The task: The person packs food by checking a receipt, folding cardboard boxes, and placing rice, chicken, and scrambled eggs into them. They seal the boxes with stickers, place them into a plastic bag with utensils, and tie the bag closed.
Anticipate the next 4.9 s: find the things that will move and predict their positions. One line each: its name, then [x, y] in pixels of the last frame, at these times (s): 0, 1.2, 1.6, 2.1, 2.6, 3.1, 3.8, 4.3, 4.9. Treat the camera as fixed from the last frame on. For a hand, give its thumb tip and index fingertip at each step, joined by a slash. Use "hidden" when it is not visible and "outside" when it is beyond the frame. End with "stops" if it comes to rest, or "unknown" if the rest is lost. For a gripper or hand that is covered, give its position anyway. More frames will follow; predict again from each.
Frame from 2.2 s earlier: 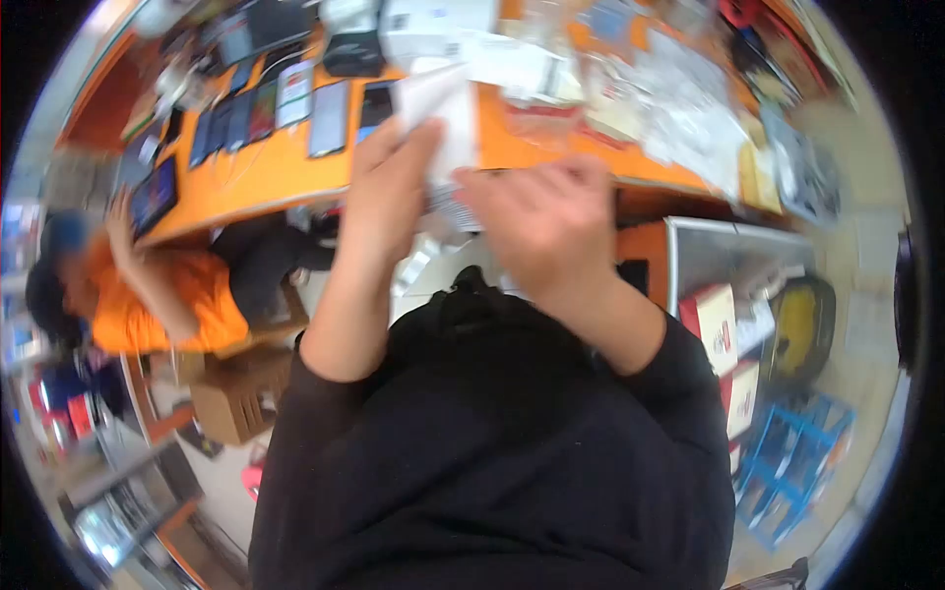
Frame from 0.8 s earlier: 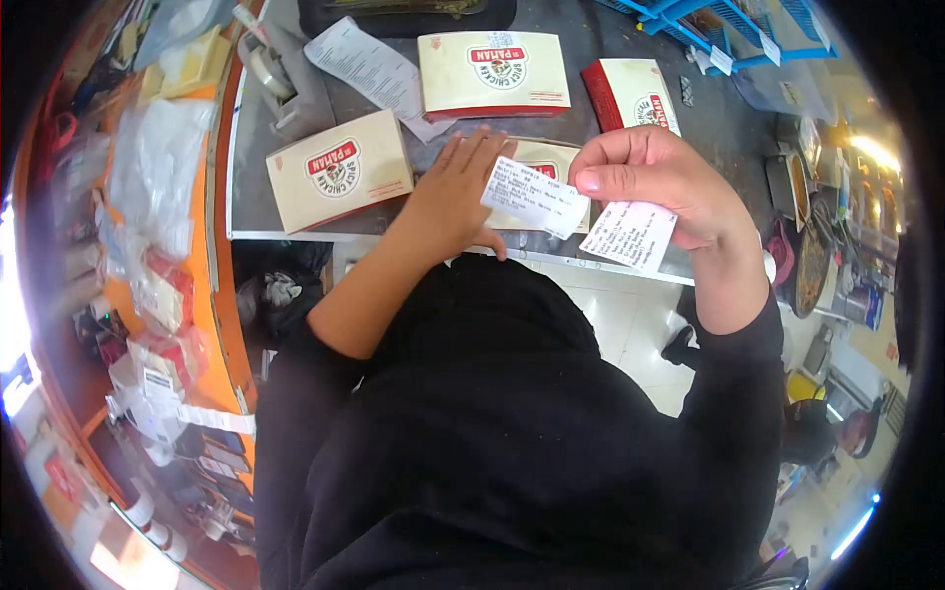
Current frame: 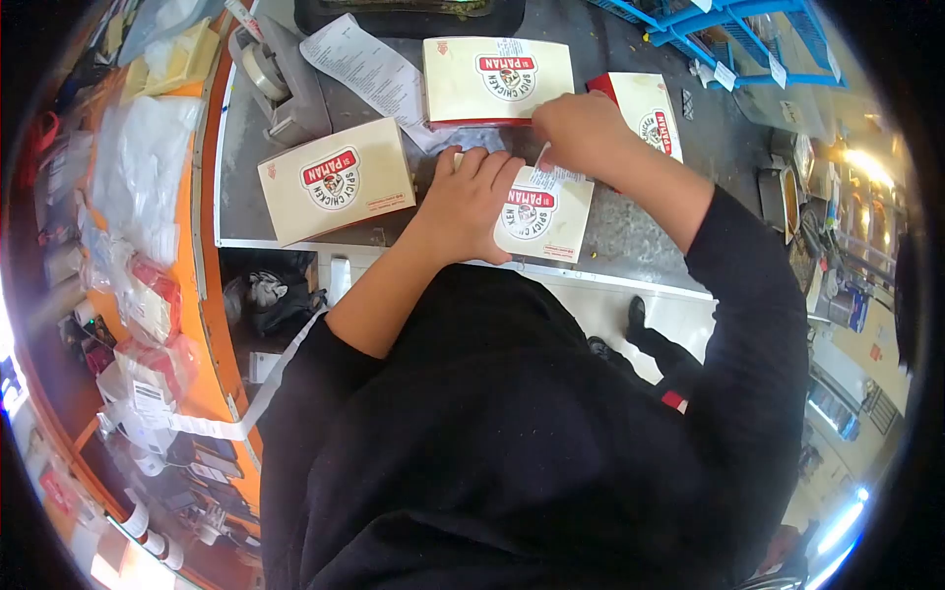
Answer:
clear plastic bag: hidden hidden hidden [141, 193] [143, 192] [144, 183] [100, 180] [158, 151] [350, 188]
left hand: [504, 248]/[515, 164] [367, 229]/[299, 134] [227, 223]/[184, 197] [129, 251]/[114, 247] [120, 209]/[123, 206] [160, 207]/[140, 192] [77, 219]/[84, 200] [75, 322]/[84, 286] [254, 254]/[275, 230]
right hand: [549, 160]/[553, 140] [348, 164]/[346, 135] [202, 135]/[201, 129] [157, 184]/[156, 183] [155, 200]/[154, 200] [132, 188]/[130, 190] unknown

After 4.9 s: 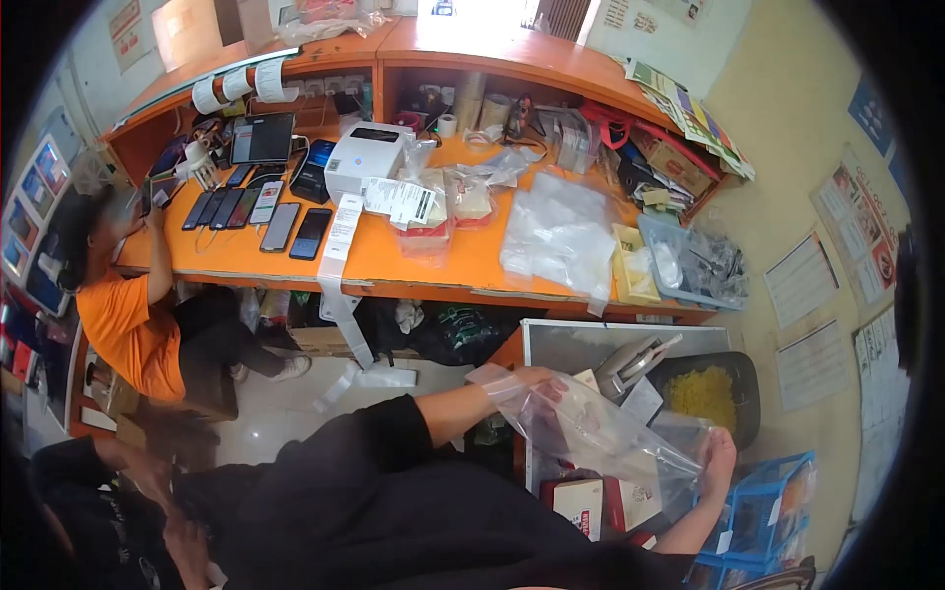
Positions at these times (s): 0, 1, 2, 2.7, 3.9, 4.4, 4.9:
clear plastic bag: [598, 435] [482, 421] [460, 375] [452, 351] [408, 335] [387, 331] [398, 313]
left hand: [556, 375]/[565, 387] [492, 420]/[511, 419] [387, 358]/[388, 359] [374, 346]/[369, 339] [373, 339]/[374, 328] [325, 318]/[323, 310] [371, 315]/[371, 298]
right hand: [719, 429]/[711, 433] [524, 425]/[520, 421] [562, 373]/[553, 371] [560, 371]/[565, 370] [463, 347]/[461, 339] [453, 341]/[463, 345] [426, 347]/[444, 310]

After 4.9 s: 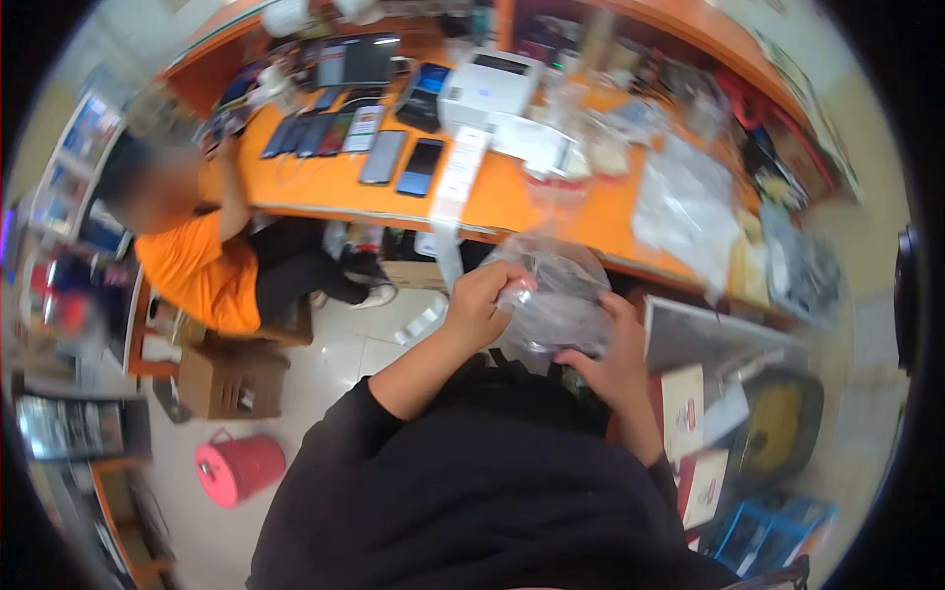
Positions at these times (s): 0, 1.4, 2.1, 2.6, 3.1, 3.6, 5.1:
cream and red food box: [679, 410] [679, 410] [683, 409] [668, 387] [748, 439] [669, 347] [661, 322]
cream and red food box: [700, 487] [700, 487] [700, 487] [700, 487] [700, 487] [700, 487] [715, 359]
clear plastic bag: [549, 295] [688, 429] [642, 389] [684, 332] [681, 353] [661, 344] [706, 360]
left hand: [520, 296]/[528, 281] [608, 352]/[592, 351] [626, 357]/[635, 343] [675, 268]/[670, 285] [667, 324]/[660, 336] [607, 315]/[604, 335] [669, 331]/[673, 329]
right hand: [576, 341]/[606, 303] [759, 466]/[759, 462] [685, 447]/[714, 410] [660, 418]/[708, 394] [745, 468]/[794, 426] [672, 357]/[712, 346] [652, 341]/[686, 319]

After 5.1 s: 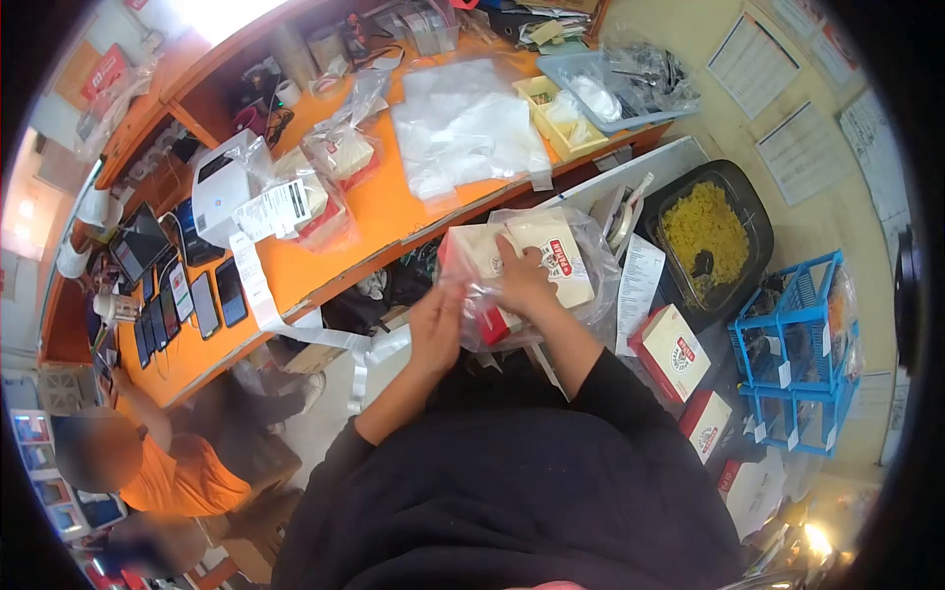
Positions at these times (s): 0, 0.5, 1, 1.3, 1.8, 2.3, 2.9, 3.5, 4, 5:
cream and red food box: [475, 265] [536, 304] [561, 316] [567, 315] [543, 317] [552, 327] [629, 312] [628, 325] [623, 319] [606, 335]
cream and red food box: [546, 263] [587, 282] [614, 288] [627, 310] [603, 320] [655, 335] [677, 343] [677, 355] [687, 346] [657, 338]
cream and red food box: [670, 354] [670, 354] [670, 354] [670, 354] [670, 354] [670, 354] [670, 354] [723, 339] [583, 361] [643, 375]
cream and red food box: [706, 423] [706, 423] [706, 423] [706, 423] [706, 423] [706, 423] [706, 423] [706, 423] [706, 423] [709, 383]
clear plastic bag: [529, 277] [572, 299] [569, 300] [598, 312] [594, 311] [592, 307] [622, 308] [650, 318] [626, 338] [619, 345]
left hand: [457, 289]/[468, 278] [542, 365]/[566, 344] [501, 258]/[503, 230] [519, 220]/[519, 196] [519, 305]/[532, 271] [521, 274]/[533, 240] [558, 280]/[565, 241] [586, 243]/[585, 200] [550, 268]/[556, 221] [570, 294]/[578, 245]
right hand: [475, 294]/[504, 238] [518, 346]/[545, 289] [648, 308]/[663, 301] [677, 350]/[681, 326] [553, 307]/[563, 268] [538, 324]/[553, 285] [653, 326]/[654, 308] [712, 388]/[760, 317] [618, 380]/[588, 341] [691, 447]/[758, 353]

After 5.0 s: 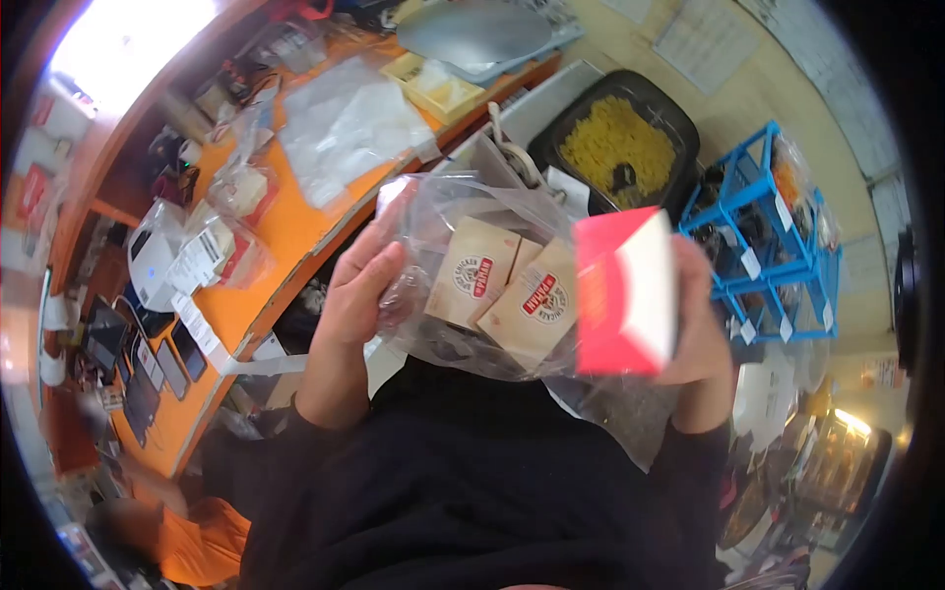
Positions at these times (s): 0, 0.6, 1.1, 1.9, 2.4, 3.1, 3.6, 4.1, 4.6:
cream and red food box: [536, 305] [524, 347] [543, 324] [547, 296] [529, 299] [508, 198] [499, 192] stops
cream and red food box: [626, 292] [467, 282] [463, 294] [486, 321] [471, 345] [456, 247] [439, 241] stops
clear plastic bag: [480, 280] [484, 280] [550, 275] [506, 251] [502, 255] [470, 196] [434, 216] stops
long printed paper receipt: [567, 189] [567, 189] [567, 189] [567, 189] [567, 189] [567, 189] [628, 220] [547, 308] [503, 270]
left hand: [394, 245]/[406, 196] [354, 248]/[375, 203] [372, 169]/[405, 163] [461, 337]/[439, 305] [431, 327]/[420, 304] [360, 257]/[336, 212] [523, 451]/[531, 414] [545, 297]/[544, 276] [503, 261]/[498, 244]
right hand: [624, 371]/[669, 238] [507, 308]/[443, 287] [767, 297]/[767, 291] [617, 233]/[602, 200] [637, 190]/[626, 182] [632, 59]/[609, 46] [624, 237]/[632, 193] [596, 299]/[578, 277] [556, 170]/[560, 184]

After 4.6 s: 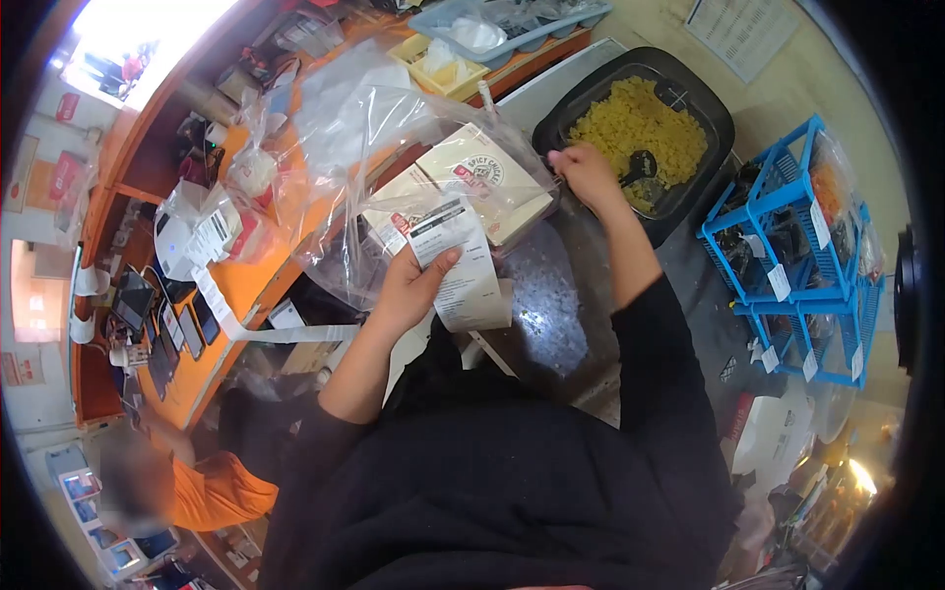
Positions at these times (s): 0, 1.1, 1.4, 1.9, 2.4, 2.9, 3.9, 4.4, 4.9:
cream and red food box: [487, 180] [487, 180] [487, 180] [487, 180] [487, 180] [487, 180] [487, 180] [489, 182] [329, 86]
cream and red food box: [405, 217] [405, 217] [405, 217] [405, 217] [405, 217] [405, 217] [405, 217] [416, 232] [297, 105]
clear plastic bag: [421, 192] [421, 192] [421, 192] [421, 192] [421, 192] [421, 192] [421, 192] [451, 219] [359, 160]
long printed paper receipt: [461, 265] [498, 287] [491, 265] [481, 252] [481, 252] [481, 252] [477, 253] [468, 250] hidden
piece of clear tape: hidden hidden hidden hidden hidden [622, 305] [470, 258] hidden hidden
white wrapped utensil packet: hidden hidden hidden hidden hidden hidden hidden [404, 24] [461, 31]
left hand: [458, 256]/[459, 237] [502, 316]/[510, 309] [493, 300]/[504, 293] [470, 357]/[465, 357] [587, 280]/[592, 271] [602, 256]/[606, 273] [426, 267]/[416, 251] [331, 214]/[334, 184] [218, 187]/[221, 196]
right hand: [549, 155]/[556, 171] [468, 244]/[459, 241] [442, 198]/[441, 191] [590, 160]/[587, 141] [597, 241]/[587, 229] [633, 333]/[633, 342] [505, 252]/[527, 255] [486, 73]/[492, 73] [476, 52]/[479, 51]

